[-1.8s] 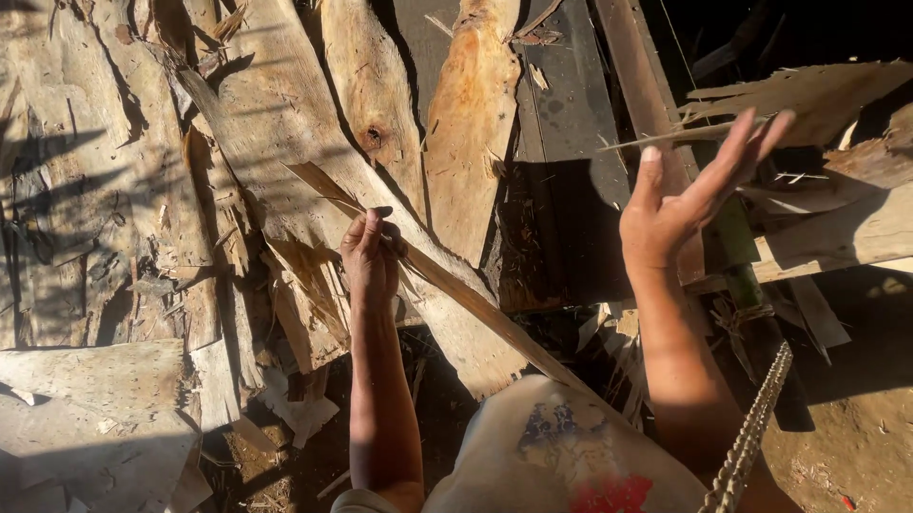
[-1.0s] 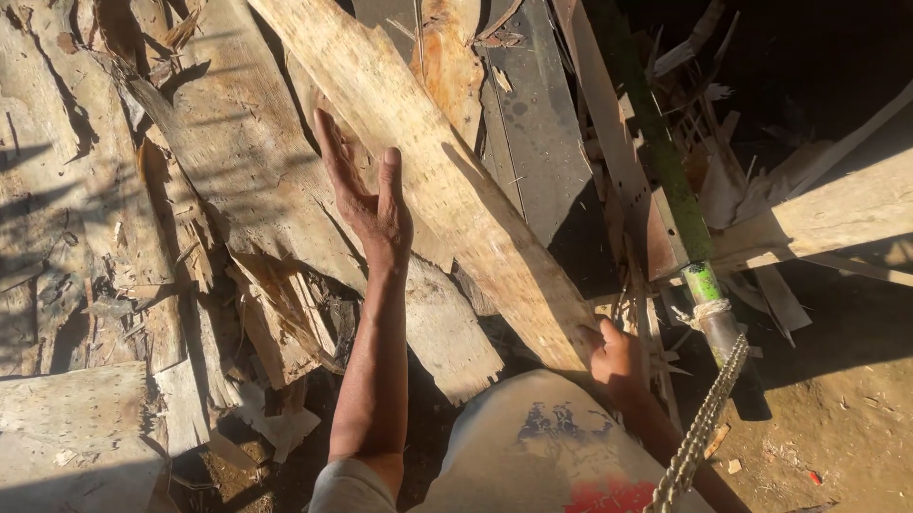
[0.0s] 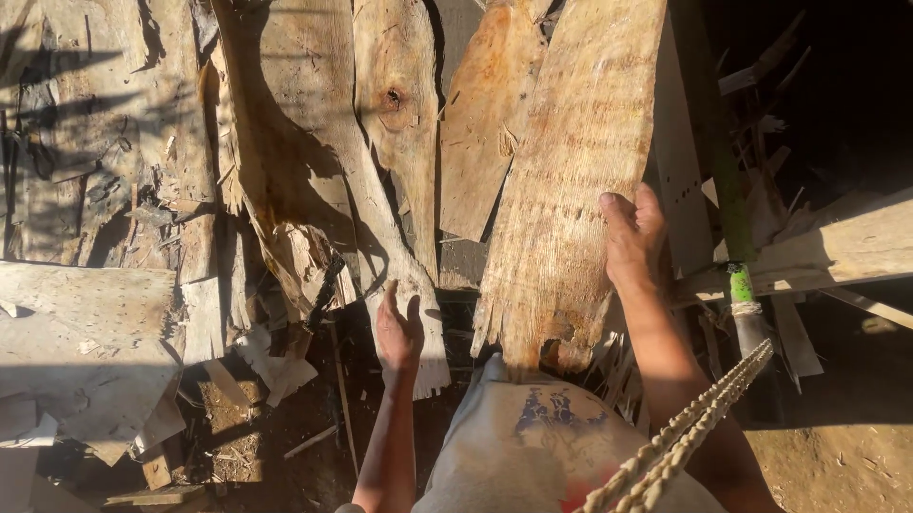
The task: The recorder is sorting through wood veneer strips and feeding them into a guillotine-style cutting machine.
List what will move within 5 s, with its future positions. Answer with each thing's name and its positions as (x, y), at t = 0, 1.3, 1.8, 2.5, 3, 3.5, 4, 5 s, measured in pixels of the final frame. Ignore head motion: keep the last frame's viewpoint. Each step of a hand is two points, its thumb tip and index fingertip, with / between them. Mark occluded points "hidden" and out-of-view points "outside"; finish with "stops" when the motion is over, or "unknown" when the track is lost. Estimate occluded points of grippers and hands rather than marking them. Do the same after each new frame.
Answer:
long tapered veneer strip: (578, 164) (482, 140) (548, 148) (504, 140) (524, 142) (553, 129) (543, 126) (544, 133)
short orange-stained veneer piece: (482, 114) (360, 78) (355, 128) stops
large curled veneer sheet with white tail: (307, 171) (292, 155) stops
left hand: (418, 298)/(395, 282) (313, 197)/(318, 192) (462, 244)/(486, 248) (490, 217)/(488, 203) (496, 197)/(498, 170) (509, 205)/(509, 188) (514, 190)/(517, 177) (521, 202)/(513, 185)
right hand: (606, 194)/(623, 181) (560, 306)/(554, 276) (568, 265)/(591, 234) (557, 267)/(576, 232) (567, 255)/(582, 214) (576, 273)/(595, 235) (575, 241)/(597, 207) (584, 246)/(608, 215)

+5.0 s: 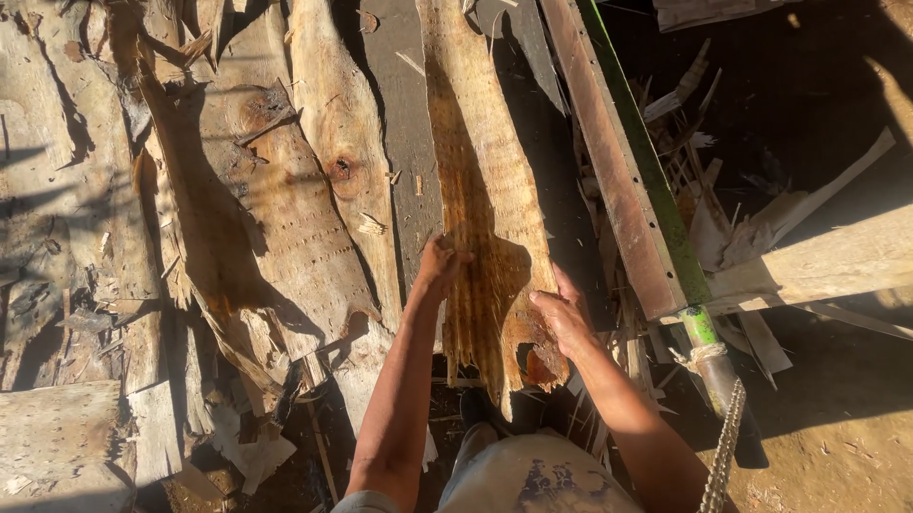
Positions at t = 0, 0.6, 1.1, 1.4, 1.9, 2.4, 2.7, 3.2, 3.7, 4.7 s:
long tapered veneer strip: (482, 185) (510, 199) (517, 217) (530, 266) (506, 220) (539, 177) (538, 162) (542, 158) (549, 168) (476, 201)
green guillotine blade lever with handle: (628, 171) (628, 171) (628, 171) (601, 186) (631, 182) (623, 180) (612, 172) (607, 186) (606, 200) (625, 190)
left hand: (468, 252)/(459, 234) (488, 255)/(485, 239) (480, 295)/(472, 276) (490, 310)/(484, 287) (471, 323)/(472, 297) (528, 249)/(514, 232) (528, 229)/(517, 209) (536, 215)/(526, 203) (537, 218)/(524, 198) (491, 318)/(447, 287)
right hand: (532, 298)/(552, 263) (545, 312)/(566, 275) (640, 441)/(663, 416) (693, 460)/(738, 430) (689, 431)/(700, 426) (686, 411)/(706, 377) (683, 403)/(699, 363) (667, 404)/(685, 370) (633, 405)/(646, 385) (666, 412)/(690, 388)

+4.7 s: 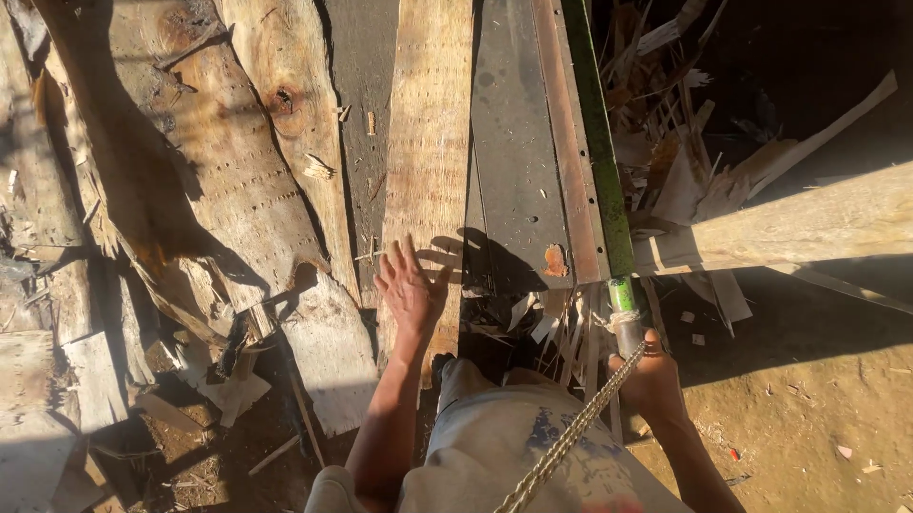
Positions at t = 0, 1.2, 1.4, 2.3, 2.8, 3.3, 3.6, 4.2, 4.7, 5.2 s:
long tapered veneer strip: (428, 143) (477, 109) (476, 109) (477, 120) (465, 126) (432, 177) (432, 177) (464, 149) (442, 148) (363, 140)
green guillotine blade lever with handle: (585, 135) (587, 116) (578, 120) (558, 156) (546, 156) (525, 166) (544, 167) (547, 165) (547, 166) (540, 170)
left hand: (446, 272)/(400, 240) (451, 214)/(435, 184) (465, 218)/(441, 180) (467, 204)/(452, 167) (464, 194)/(441, 163) (664, 341)/(649, 328) (602, 332)/(610, 322) (466, 207)/(446, 196) (443, 193)/(446, 191) (432, 198)/(426, 192)
right hand: (613, 362)/(637, 338) (623, 360)/(631, 321) (608, 364)/(624, 328) (611, 376)/(629, 336) (592, 369)/(606, 344) (599, 373)/(606, 349) (578, 355)/(588, 334) (590, 367)/(601, 342) stops

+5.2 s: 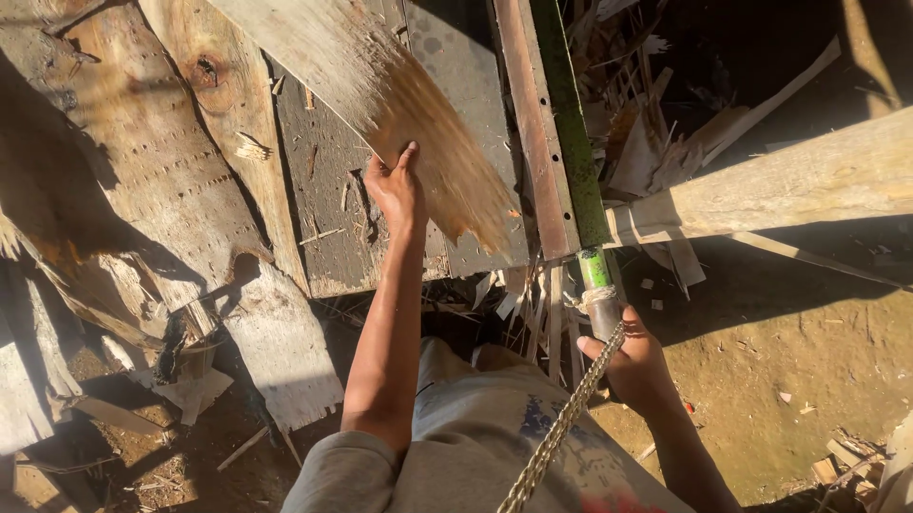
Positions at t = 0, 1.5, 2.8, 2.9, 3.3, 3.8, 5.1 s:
long tapered veneer strip: (349, 64) (266, 126) (258, 90) (257, 92) (259, 108) (235, 122) (222, 112)
green guillotine blade lever with handle: (549, 121) (553, 119) (557, 117) (557, 112) (558, 113) (564, 119) (538, 31)
left hand: (419, 148)/(412, 140) (410, 143)/(397, 141) (378, 104)/(369, 115) (377, 103)/(372, 115) (376, 104)/(367, 116) (645, 266)/(654, 247) (329, 111)/(332, 125)
right hand: (584, 340)/(595, 307) (581, 339)/(594, 309) (571, 335)/(589, 304) (572, 335)/(591, 303) (574, 329)/(588, 303) (584, 331)/(601, 296) (606, 298)/(610, 280)

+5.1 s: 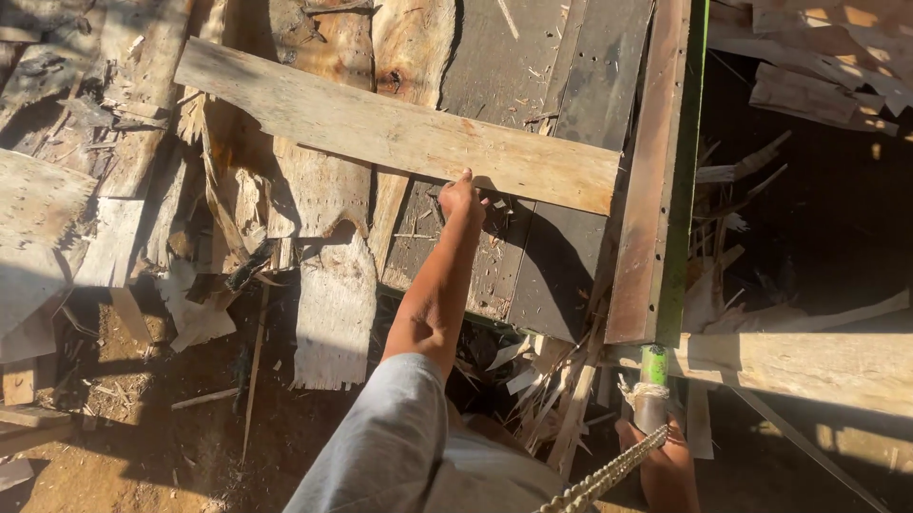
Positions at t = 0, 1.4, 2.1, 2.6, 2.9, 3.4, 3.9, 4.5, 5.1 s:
long tapered veneer strip: (399, 131) outside hidden hidden hidden hidden hidden hidden hidden
short orange-stained veneer piece: (321, 71) (321, 71) (321, 71) (356, 82) (348, 76) (399, 146) (383, 186) (504, 204) (555, 213)
green guillotine blade lever with handle: (663, 178) (614, 142) (614, 142) (614, 142) (614, 142) (614, 142) (614, 142) (614, 142) (632, 226)
left hand: (467, 168)/(461, 179) outside (258, 177)/(239, 146) (275, 146)/(263, 128) (277, 175)/(269, 151) (271, 197)/(293, 201) (299, 226)/(301, 210) (440, 280)/(445, 264) (492, 286)/(495, 260)
right hand: (624, 422)/(634, 410) (38, 271)/(79, 213) (307, 285)/(309, 265) (315, 272)/(327, 253) (248, 240)/(281, 190) (336, 273)/(348, 255) (331, 292)/(333, 307) (476, 338)/(470, 336) (560, 446)/(585, 412)

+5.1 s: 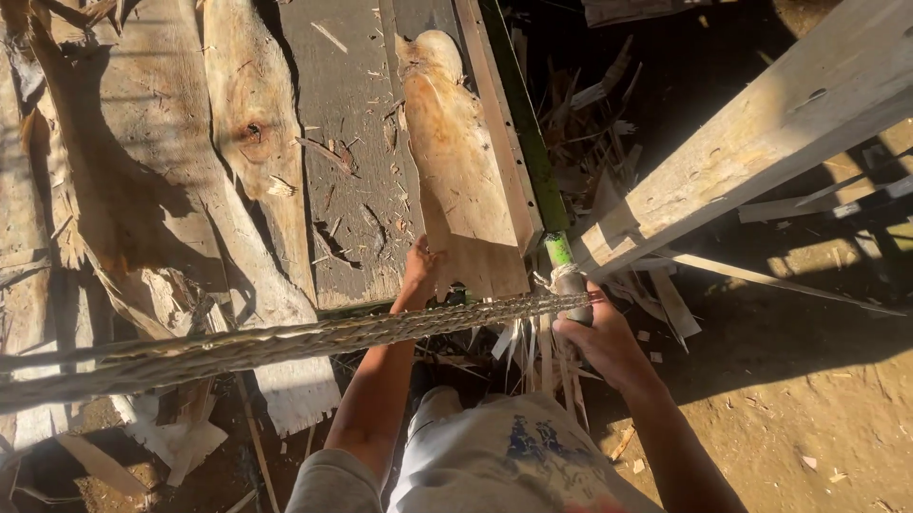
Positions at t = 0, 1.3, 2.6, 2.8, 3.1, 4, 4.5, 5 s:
short orange-stained veneer piece: (459, 164) (438, 139) (433, 145) (445, 144) (447, 151) (427, 229) (429, 235) (422, 241)
green guillotine blade lever with handle: (511, 121) (490, 128) (488, 145) (502, 143) (503, 146) (523, 176) stops
narrow pale veneer offcut: hidden hidden hidden hidden hidden (477, 237) (486, 236) (483, 259)
left hand: (441, 251)/(431, 229) (436, 234)/(412, 236) (462, 238)/(446, 227) (445, 225)/(409, 208) (432, 230)/(420, 225) (425, 316)/(422, 316) (429, 329)/(428, 328) (409, 337)/(409, 336)
right hand: (558, 322)/(563, 287) (541, 330)/(571, 284) (527, 340)/(541, 324) (540, 331)/(553, 317) (540, 323)/(554, 307) (496, 309)/(494, 314) (506, 313)/(509, 317) (498, 331)/(498, 320)

